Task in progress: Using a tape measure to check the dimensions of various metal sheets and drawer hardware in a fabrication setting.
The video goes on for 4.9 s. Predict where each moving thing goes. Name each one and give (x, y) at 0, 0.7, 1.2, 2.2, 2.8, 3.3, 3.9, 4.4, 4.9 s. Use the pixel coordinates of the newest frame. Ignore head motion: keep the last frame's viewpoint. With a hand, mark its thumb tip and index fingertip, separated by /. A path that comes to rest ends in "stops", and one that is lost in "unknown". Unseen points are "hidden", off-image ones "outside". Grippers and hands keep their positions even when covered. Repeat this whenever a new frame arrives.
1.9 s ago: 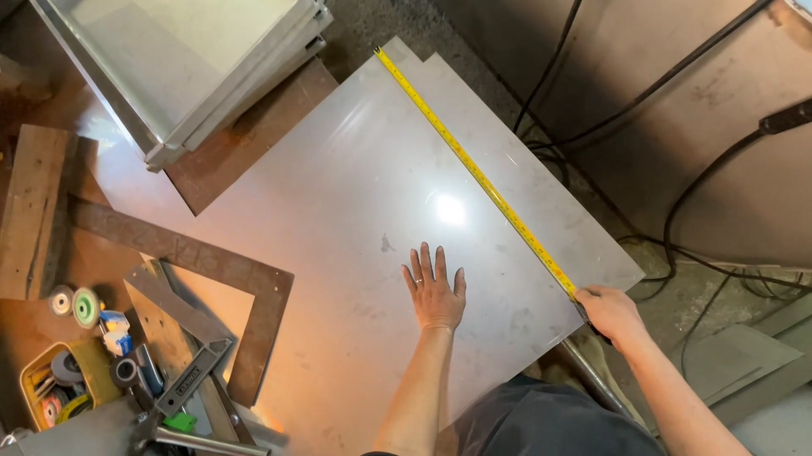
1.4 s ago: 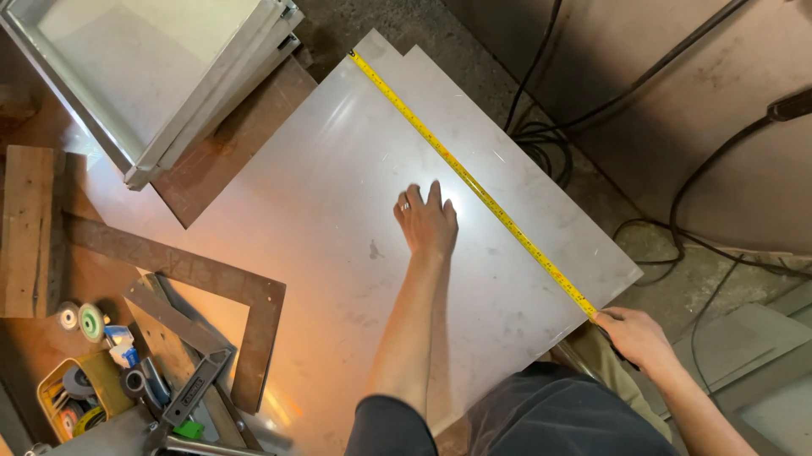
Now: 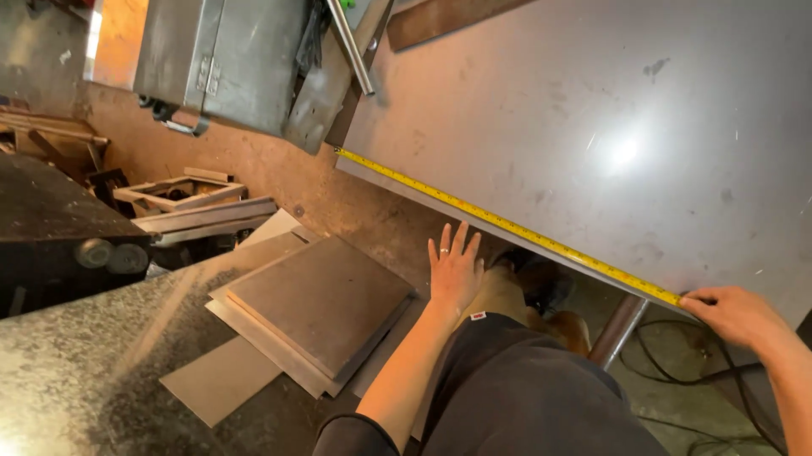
yellow tape measure with black case: (520, 232) (521, 233) (517, 227) (512, 219) (513, 223) (505, 219) stops
left hand: (480, 260)/(477, 232) (482, 249)/(469, 218) (467, 247)/(458, 216) (472, 240)/(457, 210) (474, 240)/(463, 206) (475, 237)/(463, 204) (475, 236)/(464, 205) (475, 234)/(468, 208) (470, 226)/(456, 205)
right hand: (686, 302)/(692, 303) (679, 301)/(697, 301) (672, 299)/(703, 308) (668, 293)/(707, 299) (679, 295)/(703, 296) (662, 286)/(684, 287) (650, 283)/(682, 292) stops

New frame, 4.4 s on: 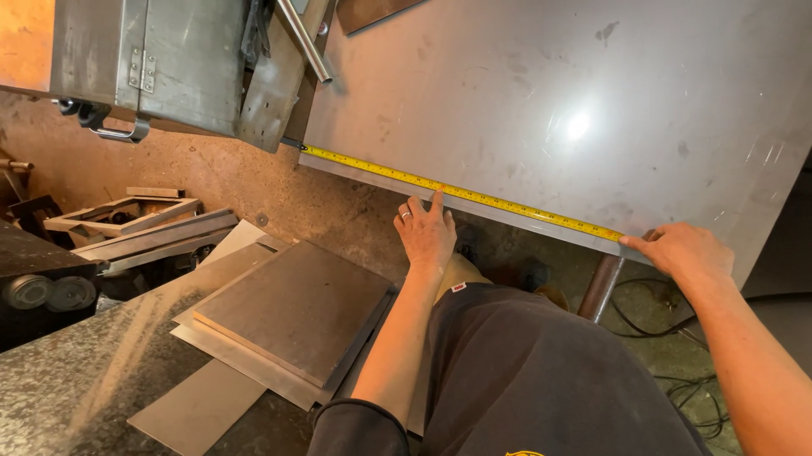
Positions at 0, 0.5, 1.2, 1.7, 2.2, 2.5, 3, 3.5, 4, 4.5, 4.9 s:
yellow tape measure with black case: (473, 196) (474, 197) (487, 184) (554, 217) (637, 257) (613, 242) (567, 226) (569, 231) (565, 230) stops
left hand: (447, 216)/(437, 190) (442, 207)/(424, 188) (440, 203)/(420, 190) (423, 192)/(418, 190) (431, 187)/(422, 188) (428, 188)/(419, 189) stops
right hand: (621, 244)/(649, 247) (621, 243)/(651, 248) (638, 246)/(666, 248) unknown

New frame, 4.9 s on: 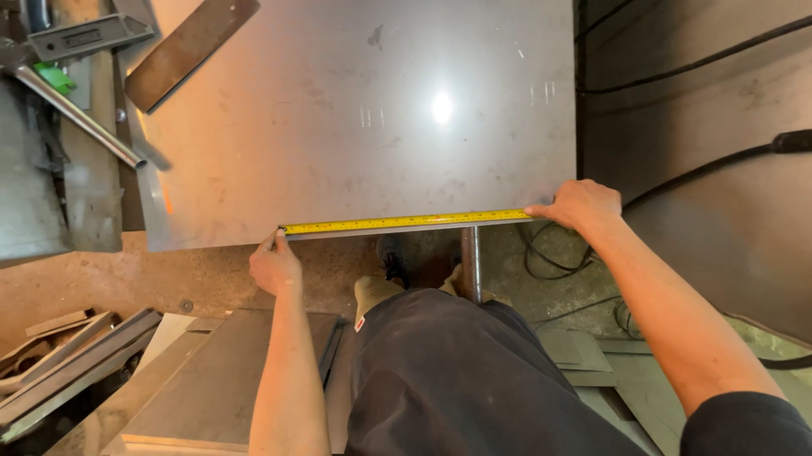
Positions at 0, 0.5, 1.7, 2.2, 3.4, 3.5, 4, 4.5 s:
yellow tape measure with black case: (416, 220) (422, 221) (421, 226) (459, 239) outside outside outside outside
left hand: (281, 230)/(276, 232) (282, 231)/(280, 232) (284, 231)/(281, 233) (303, 176)/(306, 173) outside outside outside outside
right hand: (527, 214)/(567, 212) (528, 217)/(566, 213) (530, 220)/(566, 219) (587, 295)/(615, 310) outside outside outside outside

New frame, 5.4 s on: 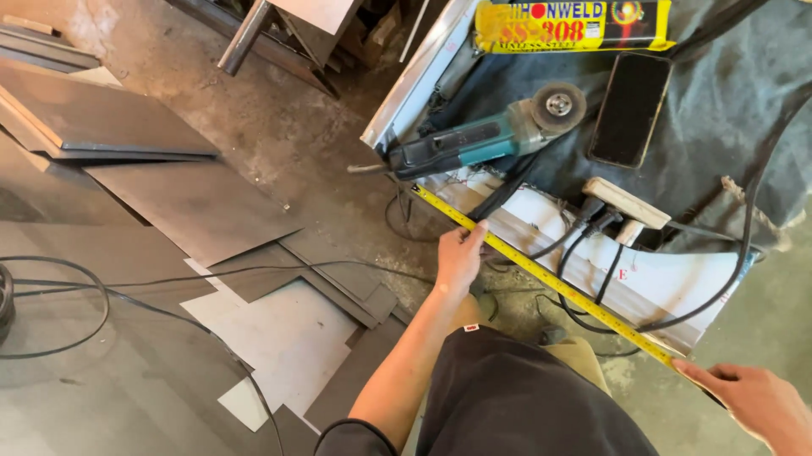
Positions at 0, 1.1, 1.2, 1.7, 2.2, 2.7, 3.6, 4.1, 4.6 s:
yellow tape measure with black case: (556, 284) (714, 371) (713, 368) (743, 407) (761, 413) (759, 415) (582, 306) (589, 307) (707, 332)
left hand: (483, 223)/(488, 237) (567, 288)/(554, 291) (581, 296)/(567, 299) (631, 332)/(614, 331) (612, 322)/(610, 318) (612, 323)/(609, 319) (613, 321)/(618, 329) (610, 319)/(617, 328) (609, 319)/(612, 320)
right hand: (699, 384)/(693, 376) outside outside outside outside outside (723, 380)/(736, 393) (734, 384)/(743, 395) outside

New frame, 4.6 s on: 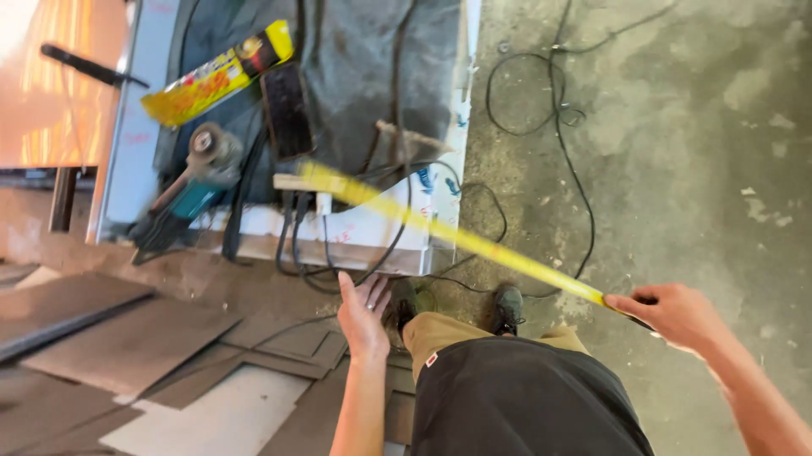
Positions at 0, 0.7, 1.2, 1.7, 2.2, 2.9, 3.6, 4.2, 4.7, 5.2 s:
yellow tape measure with black case: (472, 243) (486, 138) (729, 161) (647, 151) (461, 208) (419, 262) (316, 274) (310, 274) stops
left hand: (344, 277)/(372, 275) (374, 271)/(381, 273) (372, 272)/(379, 274) (372, 270)/(379, 273) (374, 271)/(386, 283) (250, 293)/(265, 296) (190, 260)/(200, 258) (185, 257)/(194, 255) (184, 257)/(193, 255) (189, 253)/(199, 257)
right hand: (610, 300)/(630, 315) (477, 213)/(471, 226) (678, 242)/(672, 255) (620, 234)/(616, 251) (462, 222)/(463, 237) (525, 274)/(546, 282) (435, 284)/(469, 288) (424, 288)/(458, 293) (421, 289)/(455, 292) (426, 287)/(462, 291)

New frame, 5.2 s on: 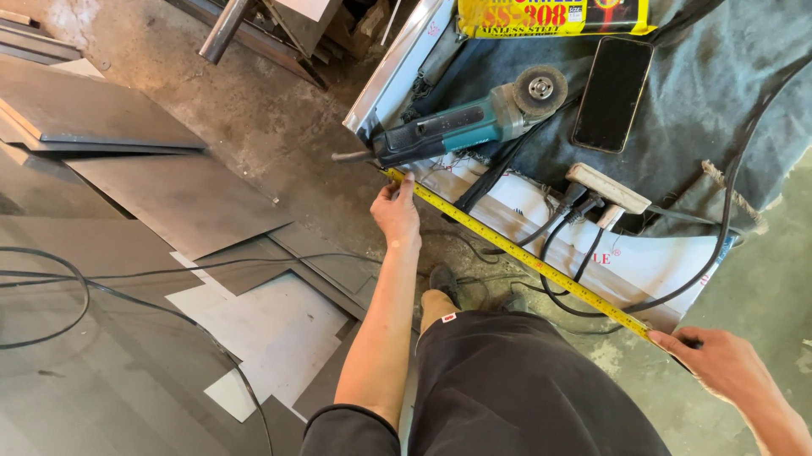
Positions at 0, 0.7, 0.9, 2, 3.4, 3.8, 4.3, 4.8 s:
yellow tape measure with black case: (528, 260) (525, 259) (523, 257) (526, 262) (778, 364) outside outside outside
left hand: (409, 175)/(408, 182) (406, 173)/(404, 180) (405, 173)/(403, 180) (406, 176)/(403, 184) (721, 289)/(728, 261) (695, 280)/(696, 258) outside outside
right hand: (654, 336)/(674, 351) (653, 334)/(667, 349) (655, 333)/(669, 350) (653, 333)/(667, 348) outside outside outside outside

